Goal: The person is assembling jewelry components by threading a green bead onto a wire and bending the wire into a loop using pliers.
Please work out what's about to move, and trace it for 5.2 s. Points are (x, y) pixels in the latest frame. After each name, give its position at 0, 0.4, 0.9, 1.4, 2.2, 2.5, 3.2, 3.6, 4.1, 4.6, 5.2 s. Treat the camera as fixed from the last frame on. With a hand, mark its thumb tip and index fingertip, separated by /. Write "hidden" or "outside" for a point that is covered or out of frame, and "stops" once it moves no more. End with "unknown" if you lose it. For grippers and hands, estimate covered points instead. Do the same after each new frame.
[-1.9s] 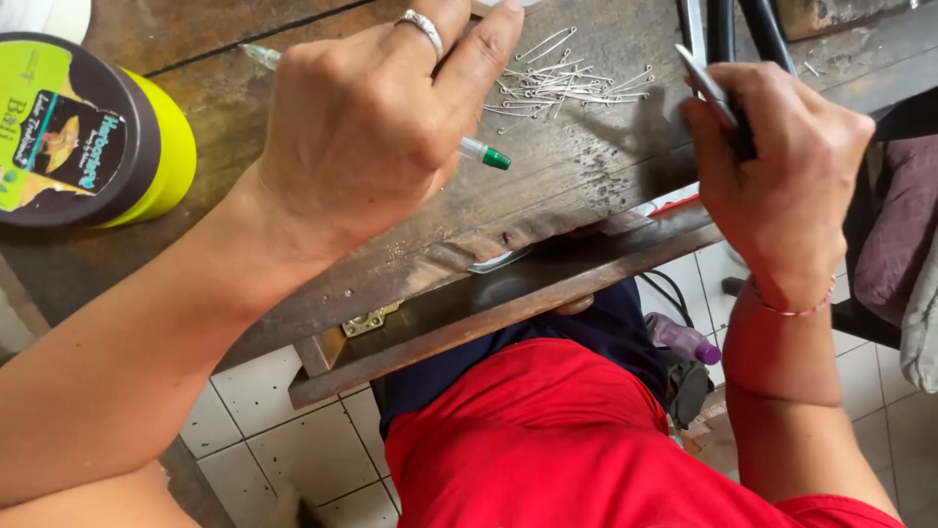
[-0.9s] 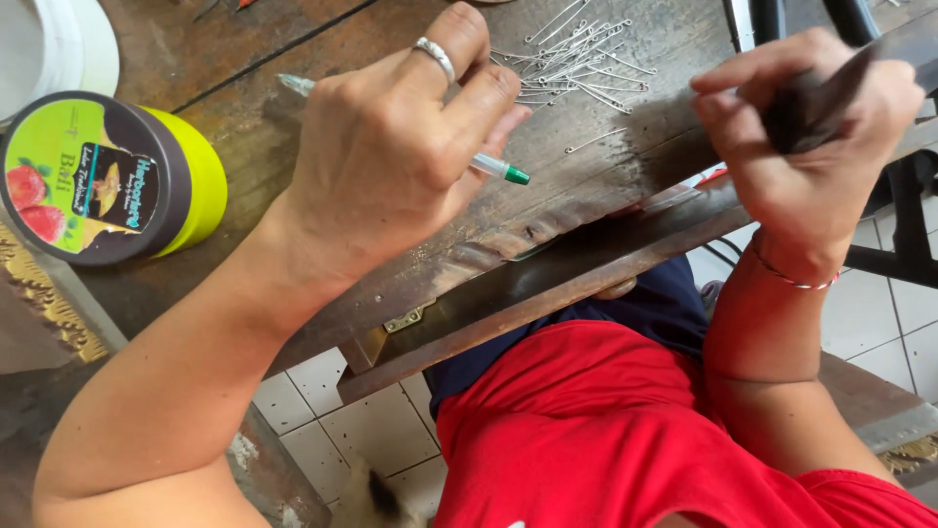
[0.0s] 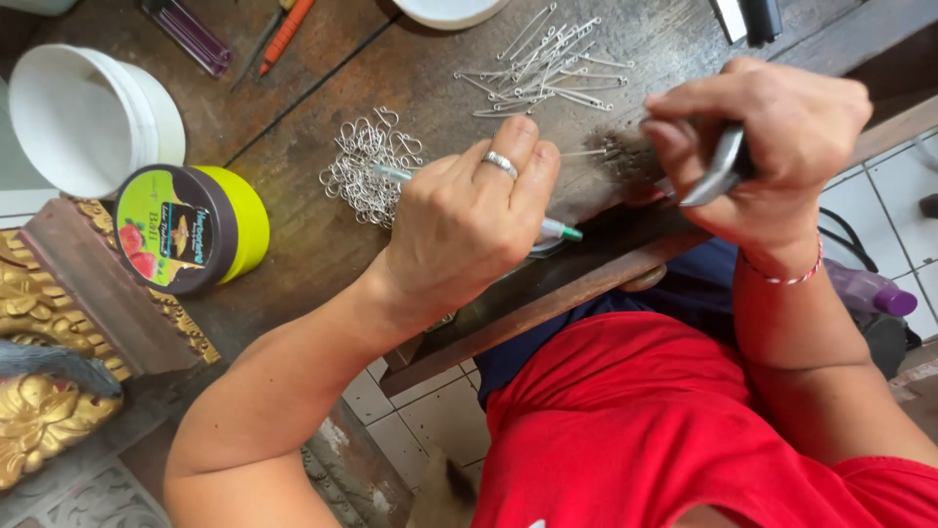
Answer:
clear pen with green end: (478, 202) (432, 216) (401, 233) (326, 198) (320, 155) (274, 140) (314, 121) (379, 149) (382, 150) (376, 166) (408, 227)
black-handled pliers: (728, 158) (618, 198) (677, 109) (565, 139) (554, 116) (569, 70) (613, 64) (572, 110) (573, 106) (566, 109) (596, 182)
silver wire eye pin: (583, 153) (567, 143) (545, 129) (431, 138) (461, 88) (416, 74) (464, 97) (488, 108) (479, 98) (473, 131) (514, 206)
left hand: (527, 140)/(539, 159) (487, 163)/(501, 167) (501, 174)/(480, 134) (416, 150)/(407, 163) (408, 96)/(405, 88) (360, 60)/(353, 47) (304, 110)/outside (406, 114)/(421, 100) (415, 115)/(428, 111) (432, 135)/(415, 157) (484, 216)/(459, 229)
right hand: (654, 122)/(656, 107) (561, 169)/(552, 156) (563, 113)/(577, 120) (475, 197)/(514, 124) (557, 96)/(483, 72) (499, 83)/(494, 58) (503, 76)/(525, 102) (475, 95)/(506, 110) (490, 98)/(515, 117) (479, 139)/(502, 126) (520, 214)/(518, 188)

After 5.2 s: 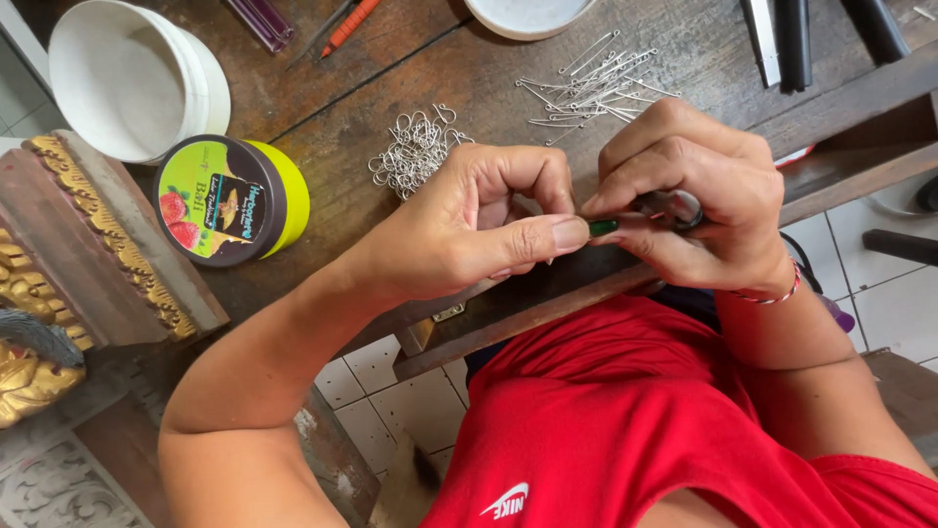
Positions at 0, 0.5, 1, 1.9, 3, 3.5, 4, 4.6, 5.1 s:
clear pen with green end: (506, 235) (512, 197) (493, 174) (499, 172) (500, 171) (500, 174) (501, 174) (503, 177) (504, 181)
black-handled pliers: (677, 210) (686, 193) (654, 209) (648, 213) stops
silver wire eye pin: (583, 220) (589, 184) (560, 156) (564, 155) (562, 152) (567, 156) stops
left hand: (585, 232)/(551, 240) (588, 194)/(591, 182) (546, 150)/(551, 137) (553, 149)/(555, 133) (553, 148)/(558, 131) (551, 153)/(558, 133) (554, 152)/(558, 136) (561, 154)/(570, 142) (561, 157)/(562, 154)
right hand: (605, 231)/(597, 206) (609, 176)/(621, 177) (611, 222)/(583, 193) (612, 234)/(566, 203) (604, 230)/(571, 220) (602, 229)/(565, 219) (604, 227)/(574, 219) (616, 225)/(610, 226) (613, 235)/(593, 231)

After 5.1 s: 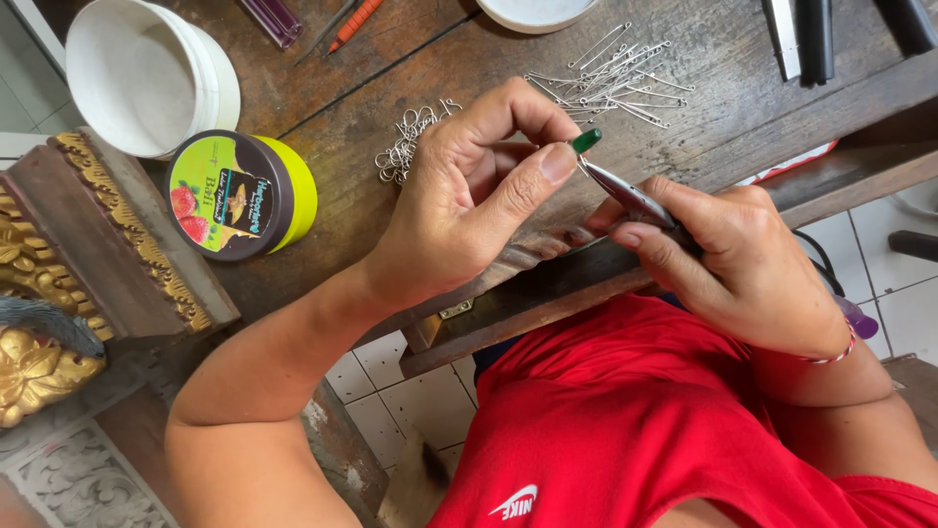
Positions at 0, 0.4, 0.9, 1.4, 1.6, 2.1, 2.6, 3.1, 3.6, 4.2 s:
clear pen with green end: (509, 179) (508, 175) (500, 172) (498, 184) (507, 190) (494, 198) (461, 163) (461, 161) (470, 184) (475, 174)
black-handled pliers: (652, 213) (653, 210) (641, 209) (687, 222) (630, 247) (720, 131) (641, 184) (629, 189) (662, 203) (653, 200)
silver wire eye pin: (579, 160) (578, 156) (570, 148) (569, 167) (579, 167) (599, 158) (556, 128) (557, 141) (580, 168) (580, 170)
left hand: (567, 155)/(569, 152) (568, 153)/(572, 148) (565, 147)/(564, 148) (562, 161)/(564, 171) (575, 167)/(575, 170) (575, 172)/(583, 168) (531, 125)/(533, 143) (533, 131)/(546, 142) (554, 168)/(544, 178) (554, 160)/(577, 169)
right hand: (622, 235)/(602, 231) (626, 229)/(602, 228) (613, 226)/(602, 213) (601, 198)/(628, 176) (594, 204)/(602, 161) (614, 148)/(619, 164) (622, 174)/(610, 142) (617, 174)/(605, 149) (616, 208)/(604, 169) (614, 192)/(613, 172)

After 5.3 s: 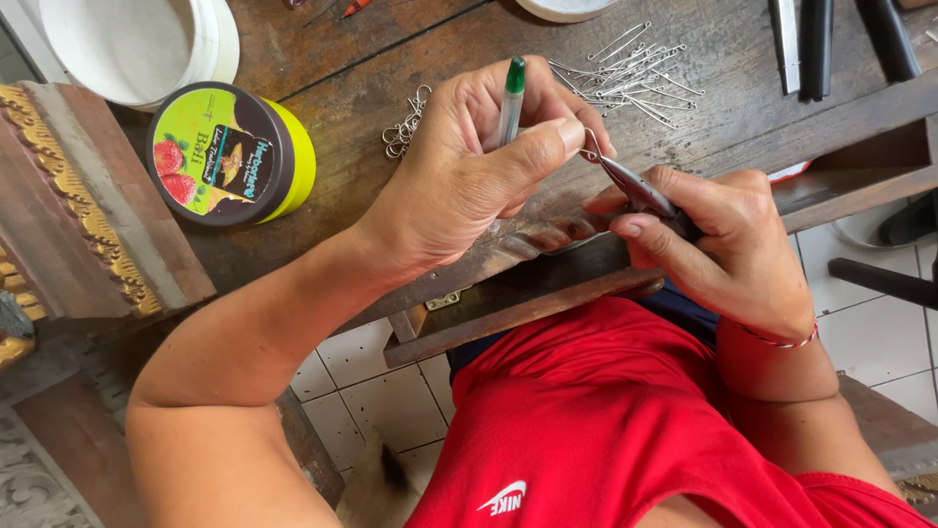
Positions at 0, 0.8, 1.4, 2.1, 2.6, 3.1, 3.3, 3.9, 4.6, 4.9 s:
clear pen with green end: (504, 144) (516, 168) (489, 136) (413, 34) (455, 73) (486, 145) (480, 139) (461, 114) (480, 115) (484, 122)
black-handled pliers: (660, 205) (713, 167) (659, 151) (740, 87) (736, 113) (731, 121) (775, 104) (713, 176) (664, 237) (674, 255)
silver wire eye pin: (592, 147) (620, 160) (595, 99) hidden hidden hidden hidden hidden hidden hidden
silver wire eye pin: hidden hidden hidden hidden hidden (640, 124) (640, 124) (640, 124) (656, 126) (674, 138)
left hand: (580, 129)/(556, 144) (602, 158)/(587, 176) (578, 114)/(575, 130) (471, 20)/(407, 57) (507, 70)/(503, 18) (581, 111)/(575, 97) (575, 107)/(572, 95) (548, 60)/(552, 55) (565, 69)/(570, 53) (569, 82)/(572, 63)
right hand: (621, 220)/(597, 206) (634, 158)/(637, 151) (657, 126)/(631, 89) (698, 70)/(728, 62) (687, 105)/(683, 125) (669, 116)/(661, 131) (699, 90)/(701, 68) (701, 150)/(678, 141) (667, 198)/(659, 157) (671, 201)/(672, 174)

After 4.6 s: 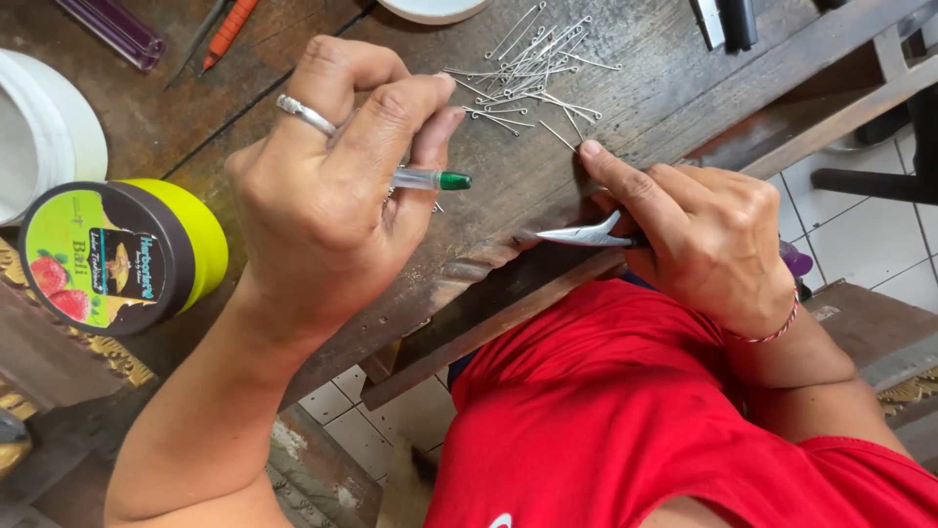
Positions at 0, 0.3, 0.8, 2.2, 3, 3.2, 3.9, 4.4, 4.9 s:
clear pen with green end: (359, 173) (367, 180) (451, 272) (459, 206) (479, 233) (475, 237) (460, 274) (460, 269) (440, 194)
black-handled pliers: (613, 235) (628, 251) (675, 275) (674, 201) (677, 199) (674, 200) (676, 212) (666, 213) (649, 160)
silver wire eye pin: (558, 136) (558, 136) (589, 186) (538, 155) (536, 184) (534, 196) (556, 243) (543, 245) (523, 167)
silver wire eye pin: (573, 125) (593, 136) (559, 138) stops
left hand: (443, 99)/(442, 81) (451, 112)/(448, 91) (562, 245)/(553, 217) (492, 192)/(509, 135) (533, 212)/(512, 208) (536, 214)/(516, 218) (550, 265)/(510, 268) (540, 255)/(499, 264) (523, 189)/(512, 153)
right hand: (608, 192)/(589, 150) (614, 194)/(608, 165) (632, 203)/(625, 201) (566, 156)/(575, 163) (554, 173)/(571, 187) (554, 184)/(570, 192) (572, 239)/(555, 205) (584, 229)/(551, 218) (561, 158)/(537, 154)

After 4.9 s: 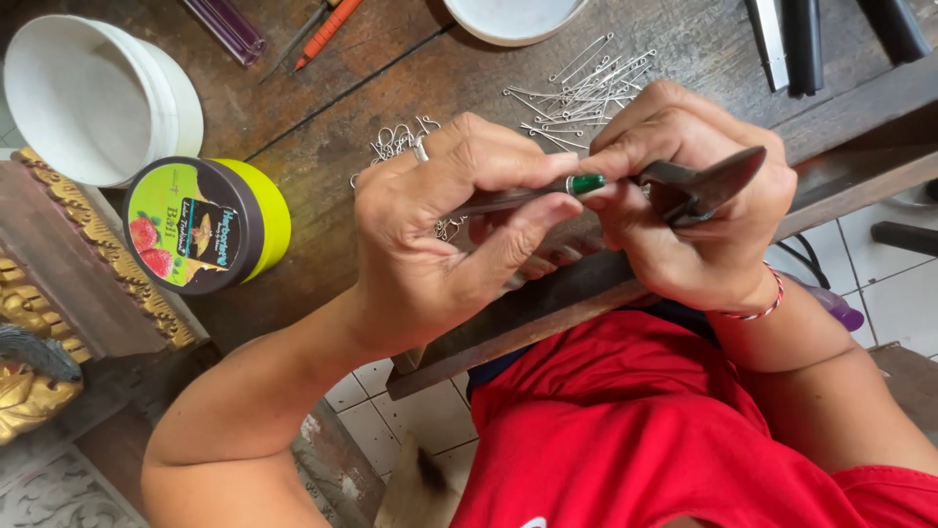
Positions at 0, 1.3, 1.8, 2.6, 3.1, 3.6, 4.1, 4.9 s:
clear pen with green end: (491, 201) (479, 207) (489, 211) (503, 240) (504, 258) (442, 203) (447, 209) (451, 215)
black-handled pliers: (692, 191) (647, 235) (653, 239) (696, 255) (746, 194) (643, 211) (616, 208) (627, 238)
silver wire eye pin: (570, 185) (555, 189) (560, 196) (573, 223) (619, 193) (558, 156) (545, 163) (549, 196)
left hand: (568, 204)/(562, 171) (540, 192)/(551, 166) (549, 194)/(557, 174) (565, 225)/(565, 211) (596, 252)/(595, 191) (533, 169)/(545, 175) (535, 182)/(541, 192) (530, 196)/(508, 225)
right hand: (607, 180)/(584, 174) (593, 251)/(559, 202) (600, 257)/(561, 218) (590, 253)/(613, 205) (636, 182)/(637, 191) (614, 202)/(611, 178) (608, 194)/(591, 163) (586, 257)/(559, 232)

